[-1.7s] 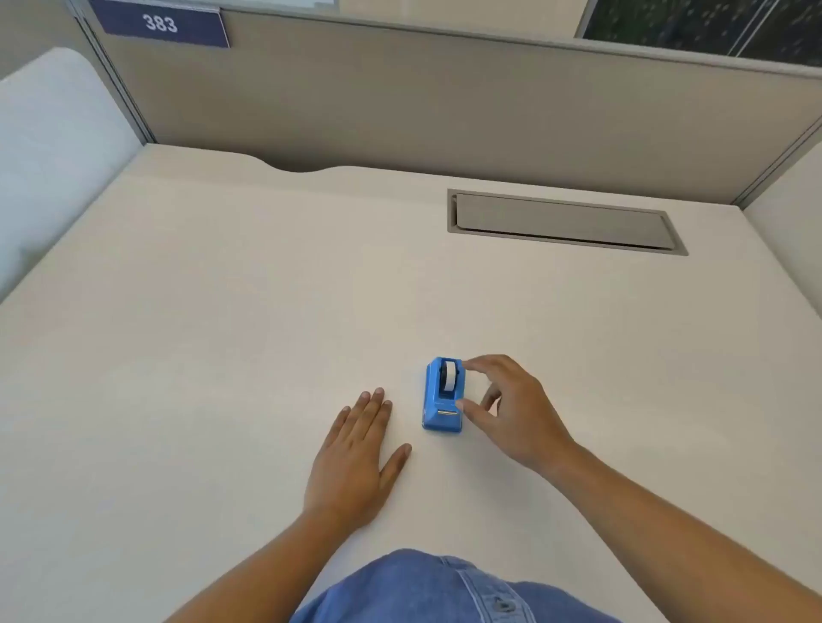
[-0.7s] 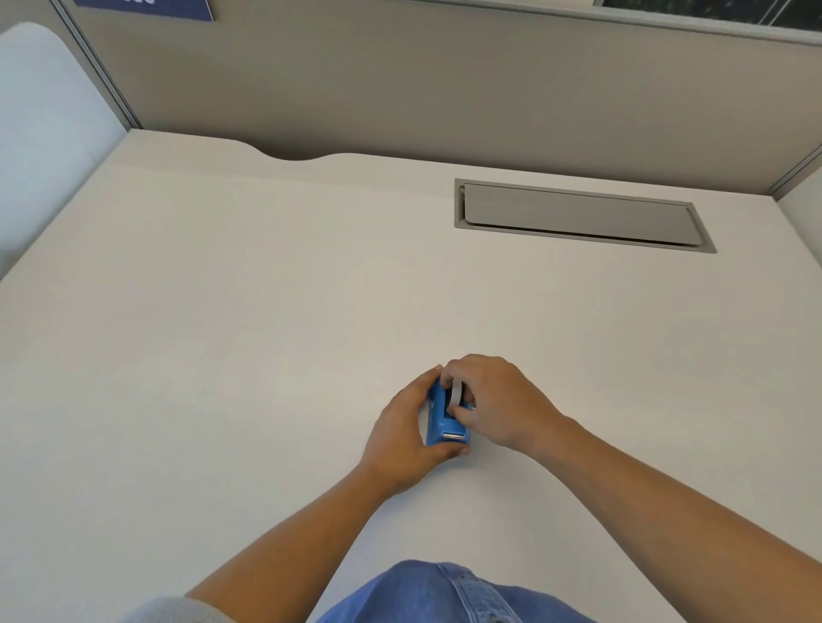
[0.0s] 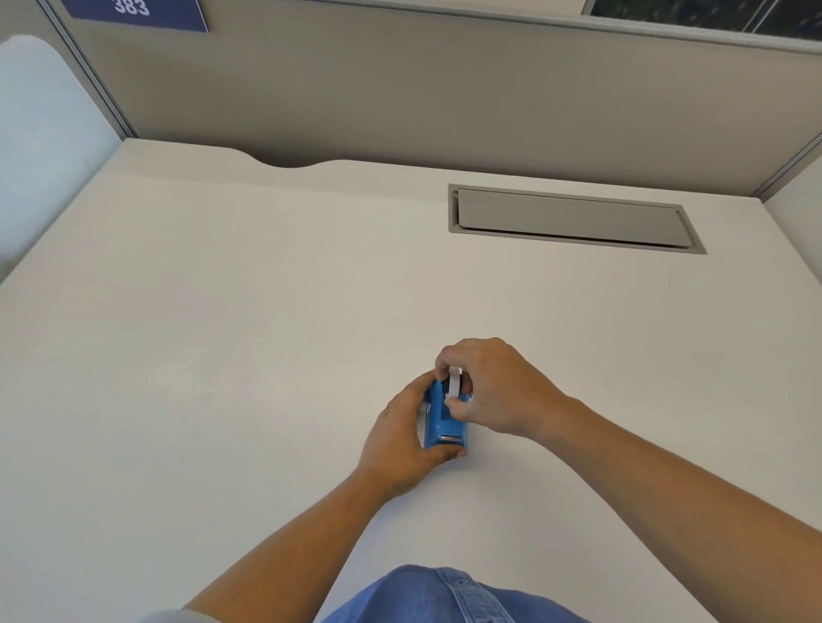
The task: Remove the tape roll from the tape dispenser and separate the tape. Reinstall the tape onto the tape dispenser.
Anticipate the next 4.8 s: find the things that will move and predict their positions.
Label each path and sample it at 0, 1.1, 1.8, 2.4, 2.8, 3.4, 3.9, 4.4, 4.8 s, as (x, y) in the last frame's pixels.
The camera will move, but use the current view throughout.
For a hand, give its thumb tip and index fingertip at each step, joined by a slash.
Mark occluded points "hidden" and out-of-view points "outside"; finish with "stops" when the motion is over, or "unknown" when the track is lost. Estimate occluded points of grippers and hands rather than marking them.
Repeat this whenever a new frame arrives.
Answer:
white tape roll: (455, 382) (499, 553) (510, 616) (535, 471) (522, 451) (523, 457) (523, 457) hidden hidden
clear tape roll: hidden (517, 407) (517, 407) (517, 407) (517, 407) (518, 403) (517, 399) (512, 463) (538, 578)
black tape spool: hidden (473, 489) (472, 499) (466, 482) (463, 470) (466, 463) (455, 464) (445, 447) (476, 485)
left hand: (469, 448)/(441, 372) (479, 518)/(472, 473) (482, 527)/(478, 486) (462, 498)/(458, 460) (458, 486)/(455, 451) (463, 472)/(460, 445) (450, 476)/(447, 448) (439, 460)/(437, 429) (474, 505)/(469, 456)
right hand: (454, 402)/(443, 385) (472, 526)/(479, 466) (483, 538)/(475, 473) (507, 457)/(520, 421) (506, 455)/(514, 424) (513, 412)/(519, 387) (501, 405)/(498, 374) (494, 436)/(489, 419) (511, 512)/(504, 465)

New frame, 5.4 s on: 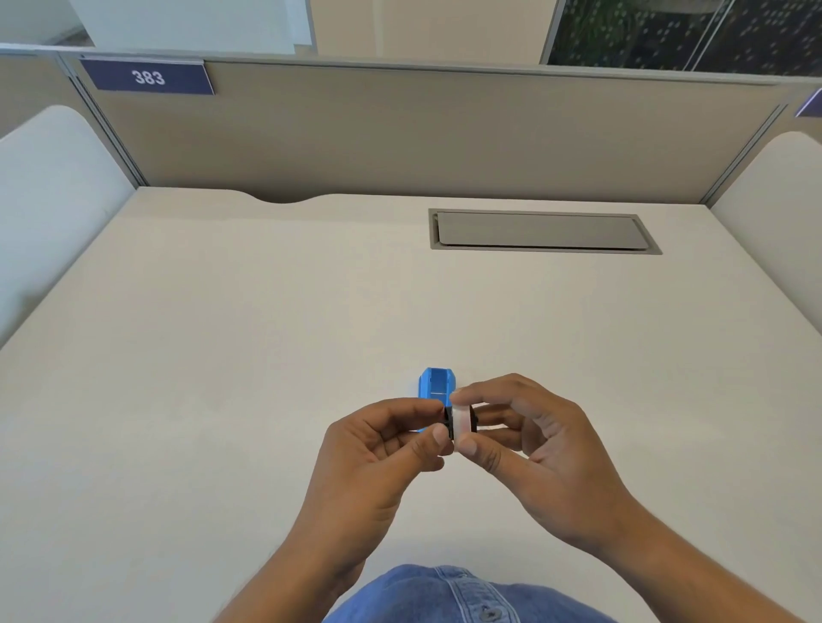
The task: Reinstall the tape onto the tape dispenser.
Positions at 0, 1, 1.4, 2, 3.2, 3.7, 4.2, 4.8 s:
clear tape roll: (461, 423) (453, 420) (454, 410) (443, 368) (441, 371) (439, 374) stops
black tape spool: (451, 421) (442, 422) (445, 415) (436, 376) (435, 379) (433, 381) (433, 382) (431, 388)
left hand: (448, 432)/(450, 408) (433, 417)/(446, 421) (434, 409)/(444, 412) (427, 368)/(430, 368) (429, 380)/(433, 367) (428, 380)/(432, 370) (430, 387)/(430, 360) (436, 436)/(434, 360)
right hand: (456, 433)/(450, 398) (470, 429)/(466, 397) (462, 421)/(460, 415) (452, 378)/(449, 376) (450, 391)/(448, 376) (447, 388)/(440, 376) (449, 388)/(444, 375) (447, 391)/(442, 382)

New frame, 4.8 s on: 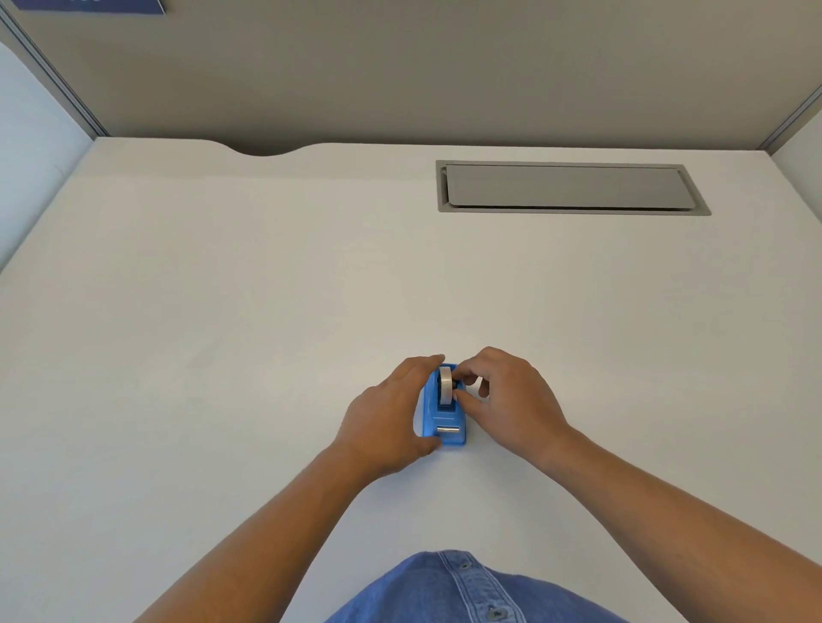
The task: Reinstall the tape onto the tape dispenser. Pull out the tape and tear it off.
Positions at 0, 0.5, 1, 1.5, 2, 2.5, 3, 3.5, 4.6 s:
left hand: (444, 442)/(442, 356) (450, 443)/(443, 362) (450, 441)/(446, 366) (446, 444)/(446, 381) (444, 442)/(446, 374) (440, 435)/(442, 365) stops
right hand: (457, 391)/(451, 380) (455, 393)/(449, 379) (462, 407)/(452, 376) (445, 394)/(440, 391) (449, 381)/(443, 390) (456, 385)/(441, 387) (452, 399)/(448, 408) (456, 422)/(450, 424) (445, 456)/(445, 457)

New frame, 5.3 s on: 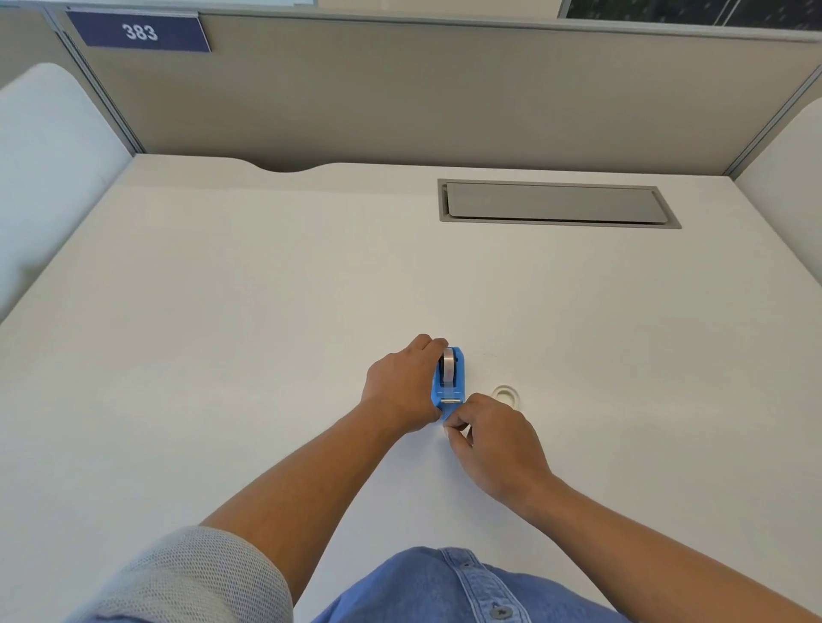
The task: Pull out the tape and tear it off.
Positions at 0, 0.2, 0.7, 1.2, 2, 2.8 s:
left hand: (441, 408)/(441, 343) (442, 408)/(441, 343) (446, 408)/(441, 344) (442, 409)/(437, 322) (445, 407)/(436, 324) (435, 409)/(434, 330)
right hand: (447, 420)/(447, 421) (450, 425)/(450, 424) (456, 429)/(460, 430) (452, 410)/(458, 400) (451, 409)/(468, 410) (461, 425)/(465, 410)

